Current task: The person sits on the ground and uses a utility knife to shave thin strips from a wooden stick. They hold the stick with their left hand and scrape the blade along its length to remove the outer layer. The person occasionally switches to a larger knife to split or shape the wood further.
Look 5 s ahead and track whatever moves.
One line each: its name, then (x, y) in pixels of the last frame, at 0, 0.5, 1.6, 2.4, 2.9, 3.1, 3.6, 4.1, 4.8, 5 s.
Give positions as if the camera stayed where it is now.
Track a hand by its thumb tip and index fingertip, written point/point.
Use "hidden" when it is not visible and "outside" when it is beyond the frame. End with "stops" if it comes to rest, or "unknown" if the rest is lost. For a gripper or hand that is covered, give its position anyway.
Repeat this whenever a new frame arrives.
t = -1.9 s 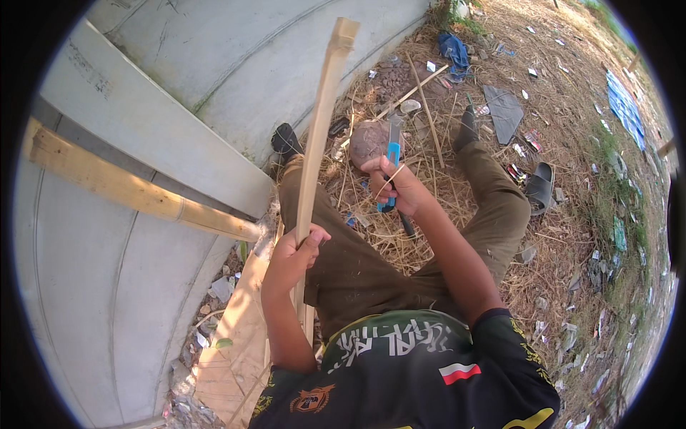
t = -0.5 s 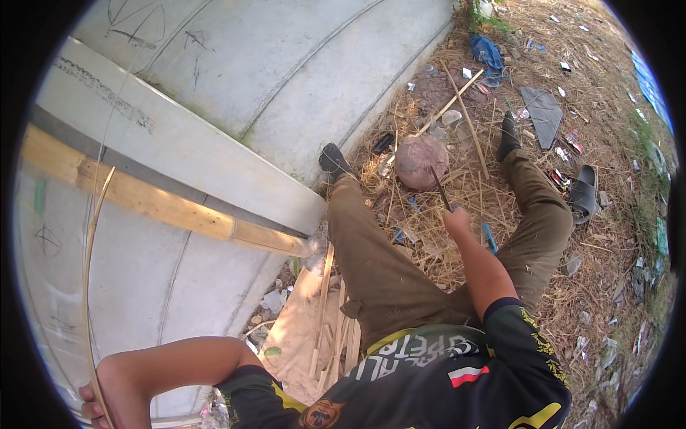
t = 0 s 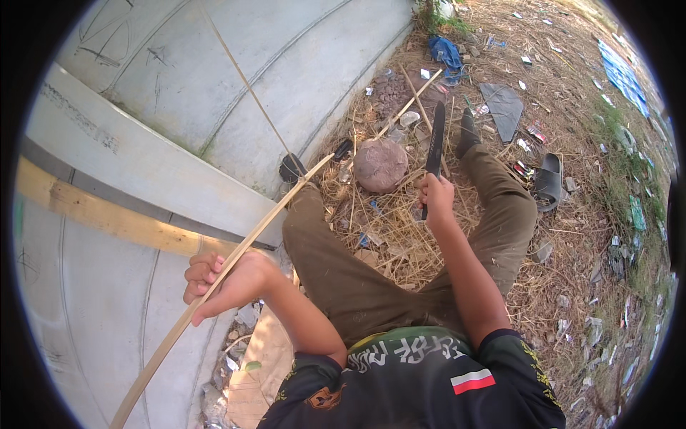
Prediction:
long bamboo strip: (238, 253) (273, 215) (271, 202) (264, 189) (261, 190) (263, 187) (268, 191) (258, 192) (270, 201) (261, 207)
large black knife: (434, 156) (430, 166) (284, 192) (359, 192) (355, 180) (353, 179) (317, 174) (359, 185) (378, 191) (372, 185)
left hand: (190, 325)/(204, 285) (233, 220)/(247, 191) (170, 257)/(207, 217) (151, 233)/(198, 211) (149, 238)/(194, 214) (151, 232)/(196, 207) (152, 239)/(194, 217) (147, 234)/(186, 215) (152, 258)/(190, 238) (155, 264)/(193, 241)
right hand: (425, 178)/(427, 182) (421, 183)/(421, 188) (328, 212)/(336, 206) (361, 206)/(370, 208) (368, 209)/(376, 209) (361, 205)/(372, 210) (342, 204)/(355, 208) (366, 203)/(374, 212) (382, 204)/(392, 210) (376, 200)/(383, 213)

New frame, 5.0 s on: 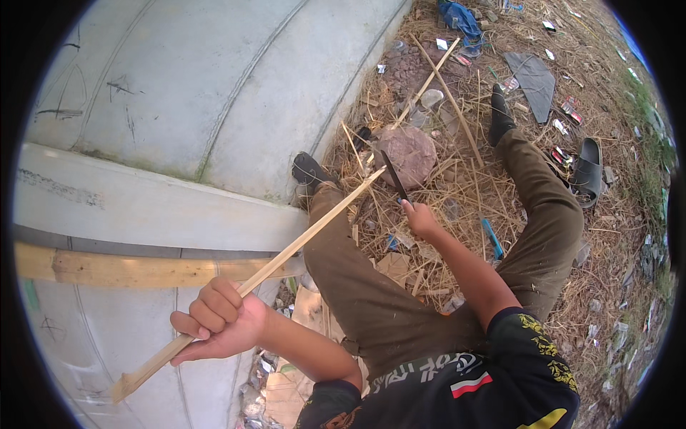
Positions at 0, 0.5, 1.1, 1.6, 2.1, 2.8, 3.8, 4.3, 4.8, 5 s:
long bamboo strip: (268, 268) (277, 253) (239, 274) (219, 296) (267, 244) (286, 252) (274, 224) (261, 207) (280, 206) (298, 206)
large black knife: (397, 182) (408, 182) (400, 183) (368, 194) (377, 198) (411, 128) (403, 154) (403, 150) (398, 181) (392, 183)
left hand: (171, 359)/(201, 329) (159, 352)/(193, 323) (175, 344)/(183, 306) (184, 324)/(214, 280) (247, 263)/(278, 238) (182, 342)/(220, 304) (150, 297)/(198, 263) (139, 259)/(192, 234) (146, 269)/(209, 235) (151, 276)/(220, 238)
right hand: (403, 201)/(411, 214) (421, 201)/(428, 204) (411, 207)/(418, 219) (384, 221)/(395, 238) (391, 218)/(403, 227) (416, 163)/(410, 182) (406, 178)/(405, 201) (411, 176)/(410, 197) (401, 193)/(409, 213) (398, 198)/(401, 213)

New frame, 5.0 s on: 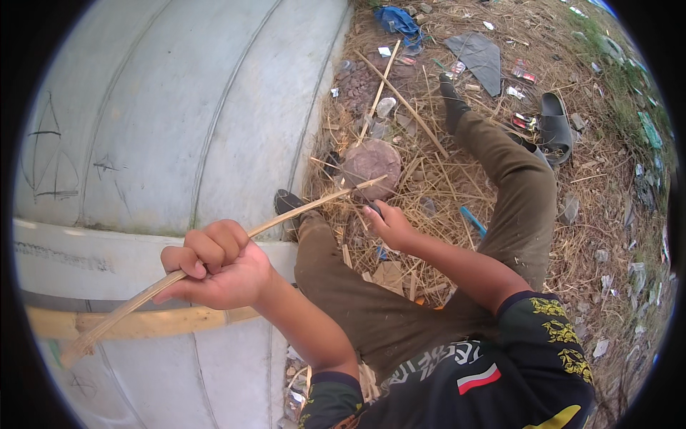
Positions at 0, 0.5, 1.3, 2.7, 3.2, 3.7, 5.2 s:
long bamboo strip: (249, 234) (239, 244) (309, 229) outside hidden hidden (267, 326)
large black knife: (359, 195) (392, 199) (442, 129) (408, 130) (440, 160) (436, 165) (281, 330)
left hand: (151, 300)/(197, 268) (150, 301)/(187, 274) (225, 326)/(230, 307) unknown
right hand: (367, 208)/(376, 221) (393, 207)/(401, 225) (404, 132)/(406, 130) (385, 182)/(409, 192) (422, 179)/(432, 188) (419, 184)/(429, 193) (353, 344)/(362, 333)

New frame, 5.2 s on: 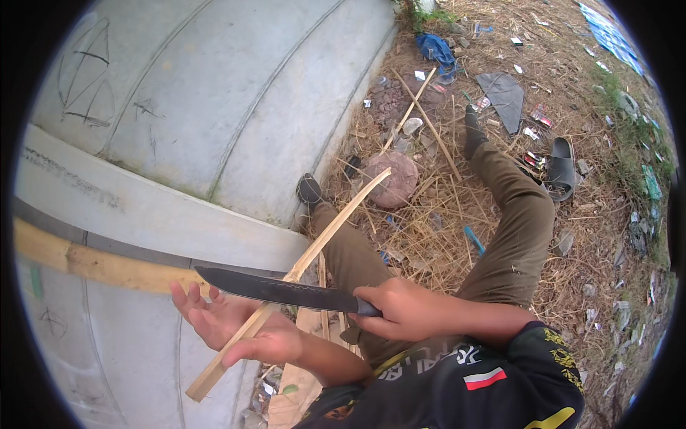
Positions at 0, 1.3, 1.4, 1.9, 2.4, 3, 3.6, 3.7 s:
long bamboo strip: (300, 268) (318, 267) (324, 265) (331, 268) (312, 262) (287, 152) (284, 96) (282, 99)
large black knife: (295, 293) (330, 263) (383, 215) (400, 223) (411, 218) (400, 193) (395, 176) (389, 167)
left hand: (224, 364)/(185, 301) (237, 368)/(258, 344) (246, 369)/(267, 343) (252, 374)/(274, 347) (200, 370)/(234, 342) (130, 128)/(174, 153) (182, 35)/(202, 54) (181, 36)/(202, 57)
right hand: (362, 315)/(370, 309) (371, 272)/(382, 272) (386, 249)/(394, 255) (403, 245)/(409, 251) (406, 233)/(412, 241) (401, 203)/(408, 209) (398, 191)/(406, 196) (394, 185)/(403, 190)

